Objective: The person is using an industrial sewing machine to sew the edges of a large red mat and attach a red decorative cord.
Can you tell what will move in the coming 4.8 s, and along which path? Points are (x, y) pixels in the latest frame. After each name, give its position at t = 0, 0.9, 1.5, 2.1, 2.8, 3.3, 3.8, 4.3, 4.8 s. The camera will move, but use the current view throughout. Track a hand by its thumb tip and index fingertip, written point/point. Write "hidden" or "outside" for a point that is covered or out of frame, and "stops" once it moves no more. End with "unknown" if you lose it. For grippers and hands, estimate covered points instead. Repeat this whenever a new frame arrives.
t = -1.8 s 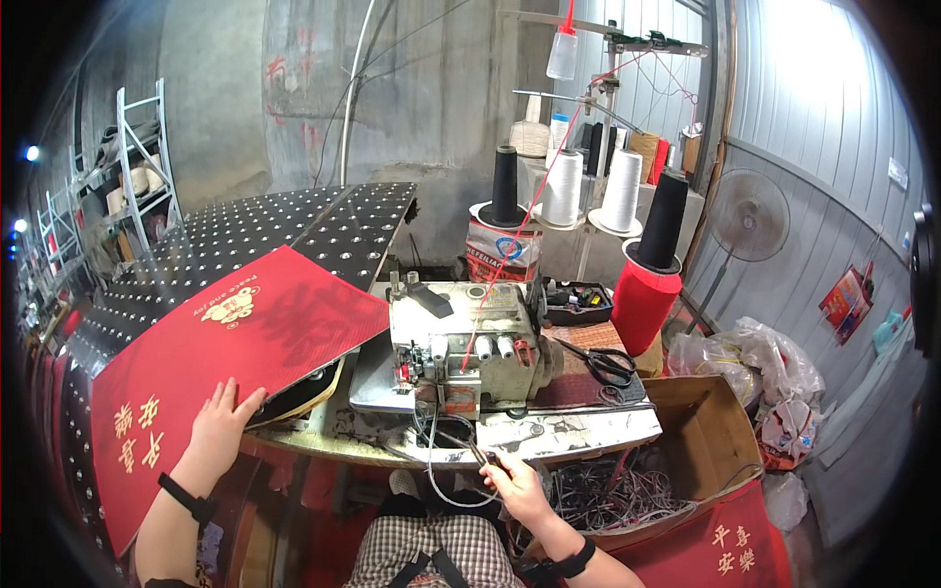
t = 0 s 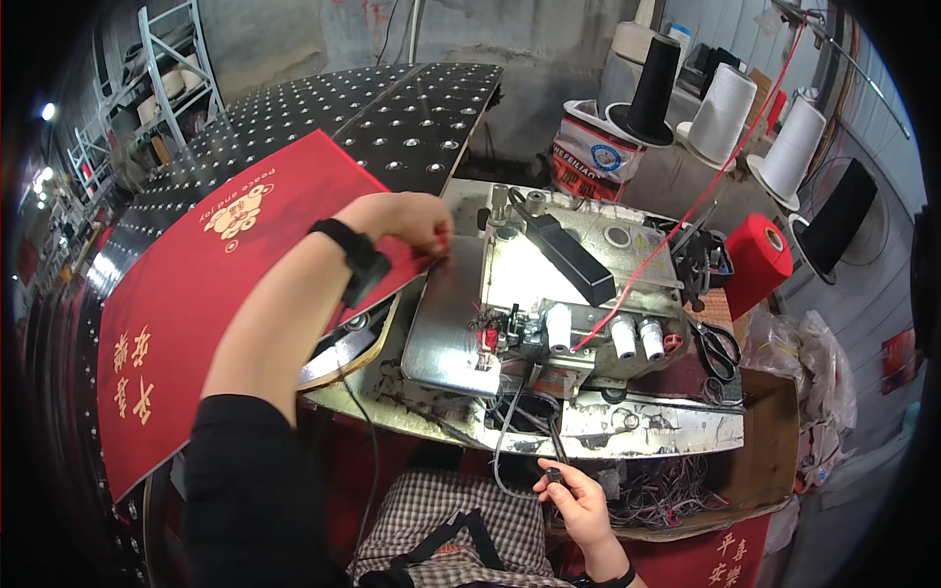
large red mat with gold print: (221, 287) (208, 316) (211, 315) (205, 309) (193, 302) stops
dark green thread snips: (554, 478) (402, 367) (404, 364) (459, 440) (686, 423) stops
red stitched thread cord: hidden (441, 324) (441, 324) hidden hidden hidden hidden (490, 328) (456, 338)
left hand: (440, 254)/(438, 248) (392, 317)/(395, 311) (394, 320)/(395, 313) (356, 322)/(359, 315) (484, 198)/(492, 194) (493, 198)/(492, 200) (485, 199)/(486, 206) (477, 330)/(485, 293) (420, 345)/(416, 341)
right hand: (549, 484)/(540, 462) (413, 334)/(394, 355) (415, 335)/(395, 354) (481, 405)/(447, 417) (531, 403)/(532, 387) (497, 364)/(495, 360) (410, 338)/(415, 336) (686, 396)/(682, 382) (708, 332)/(706, 320)

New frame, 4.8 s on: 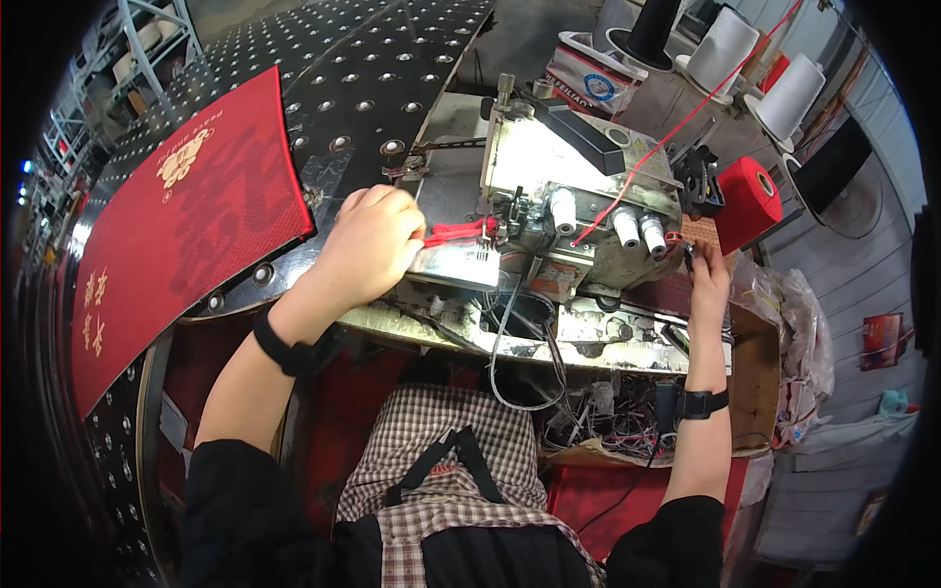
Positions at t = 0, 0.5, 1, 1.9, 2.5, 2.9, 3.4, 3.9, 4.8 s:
red stitched thread cord: (453, 232) (458, 243) (429, 227) (375, 208) (399, 215) (431, 226) (377, 207) stops
black bar-shaped sewing lamp: (582, 135) (582, 135) (582, 135) (582, 135) (582, 135) (582, 135) (582, 135) (582, 135) (542, 147)
left hand: (415, 241)/(410, 237) (464, 234)/(458, 219) (388, 228)/(383, 215) (337, 200)/(340, 200) (438, 229)/(430, 225) (406, 236)/(405, 226) (482, 219)/(476, 204) (420, 363)/(418, 349) (526, 174)/(581, 165)
right hand: (700, 255)/(697, 244) (680, 241)/(674, 226) (678, 232)/(670, 226) (681, 240)/(674, 227) (683, 238)/(674, 225) (698, 238)/(691, 226) (670, 319)/(668, 299) (724, 186)/(720, 182) (777, 270)/(767, 269)

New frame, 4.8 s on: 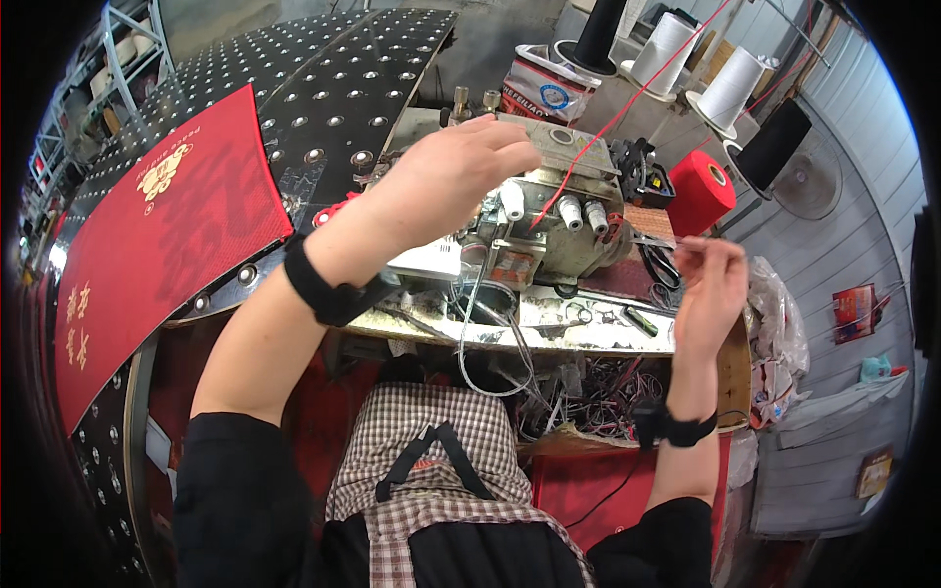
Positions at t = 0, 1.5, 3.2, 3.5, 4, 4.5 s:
dark green thread snips: (640, 320) (640, 320) (640, 320) (640, 320) (617, 314) (591, 306)
long metal tweezers: (657, 243) (459, 235) (440, 349) (598, 319) stops
left hand: (480, 171)/(526, 160) (395, 272)/(392, 237) (448, 264)/(458, 256) (413, 282)/(423, 270) (421, 292)/(430, 273) (438, 313)/(448, 274)
right hand: (719, 239)/(709, 240) (489, 271)/(487, 248) (469, 347)/(450, 322) (599, 331)/(600, 320) (633, 320)/(632, 310) (591, 317)/(587, 298)

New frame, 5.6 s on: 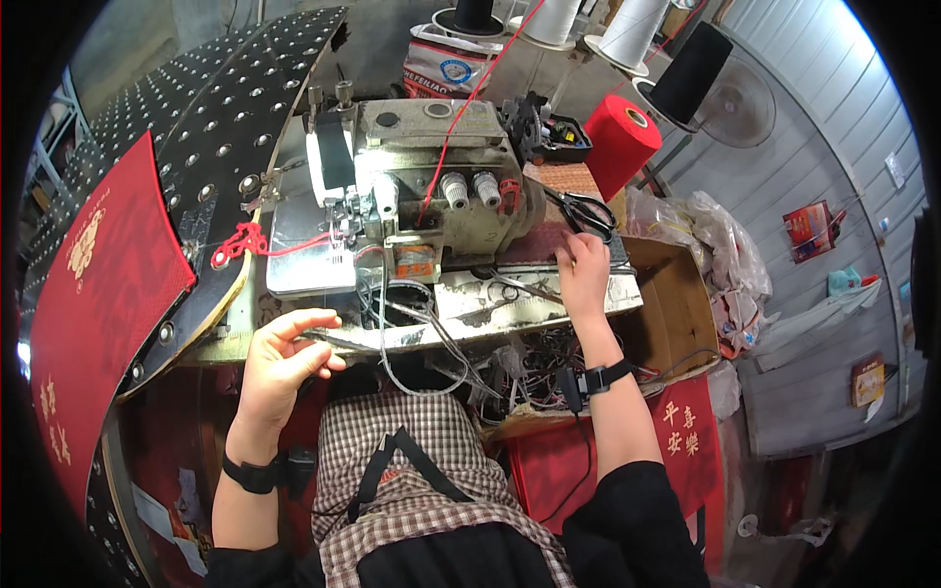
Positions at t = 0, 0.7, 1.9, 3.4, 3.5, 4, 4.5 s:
long metal tweezers: (526, 287) (526, 287) (526, 287) (526, 287) (526, 287) (526, 287) (462, 317)
red-handled snips: hidden (476, 319) (347, 322) hidden hidden (532, 207) (532, 207)
left hand: (327, 350)/(329, 314) (350, 346)/(351, 304) (338, 345)/(340, 290) (311, 325)/(336, 291) (322, 326)/(335, 290) (327, 306)/(331, 287) (318, 294)/(322, 288)
right hand: (560, 249)/(569, 230) (476, 314)/(504, 291) (372, 334)/(370, 308) (534, 284)/(520, 261) (549, 261)/(530, 242) (541, 266)/(548, 260) (488, 323)/(489, 315)

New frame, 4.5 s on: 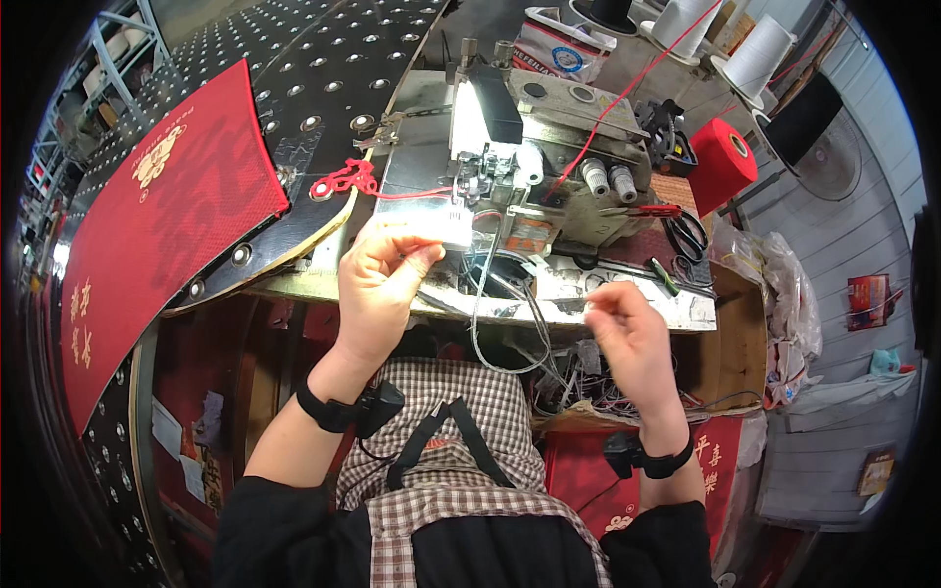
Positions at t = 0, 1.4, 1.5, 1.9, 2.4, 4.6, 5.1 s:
long metal tweezers: (568, 301) (508, 270) (505, 274) (518, 275) (535, 235) (523, 230) (507, 231)
left hand: (432, 246)/(437, 240) (415, 225)/(442, 224) (416, 226)/(443, 227) (412, 227)/(441, 228) (443, 247)/(437, 224) (450, 259)/(442, 233) (455, 262)/(444, 233)
right hand: (591, 313)/(593, 305) (457, 251)/(457, 225) (456, 253)/(456, 229) (464, 252)/(468, 235) (500, 223)/(500, 209) (493, 220)/(496, 205) (484, 216)/(485, 200)

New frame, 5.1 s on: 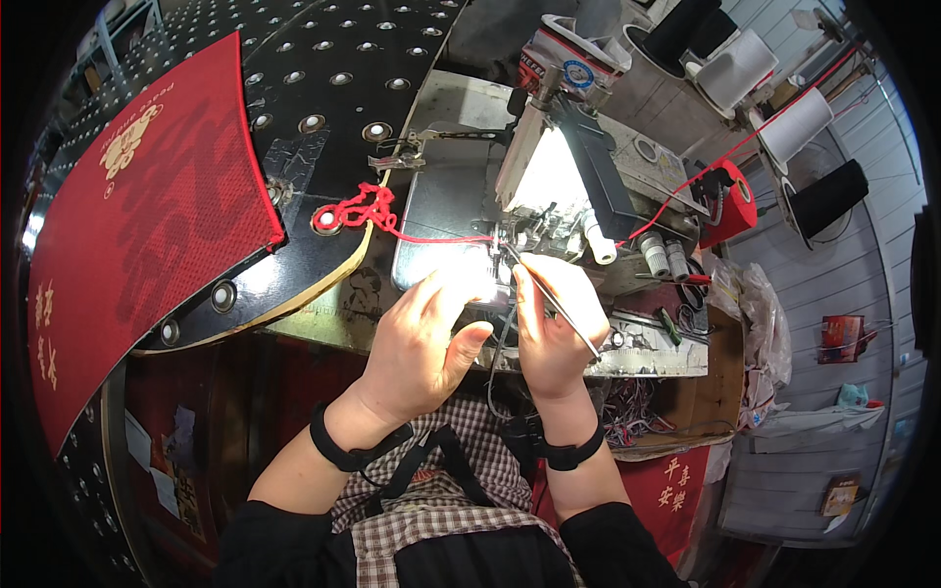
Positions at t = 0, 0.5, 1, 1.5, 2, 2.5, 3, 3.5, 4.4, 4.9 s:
long metal tweezers: (554, 301) (571, 299) (579, 321) (603, 335) (600, 344) (569, 360) (560, 355) (600, 313) (573, 300) (549, 308)
left hand: (493, 331)/(476, 288) (489, 326)/(476, 287) (480, 277)/(488, 257) (448, 290)/(454, 279) (444, 311)/(436, 300) (431, 273)/(446, 271) (437, 275)/(453, 274) (463, 275)/(469, 254) (474, 296)/(471, 245) (471, 296)/(475, 250)
right hand: (524, 274)/(529, 259) (530, 276)/(536, 263) (527, 299)/(531, 281) (562, 325)/(571, 299) (536, 329)/(549, 300) (504, 336)/(522, 311) (497, 326)/(508, 308) (548, 286)/(557, 272) (529, 267)/(537, 249) (516, 270)/(523, 255)

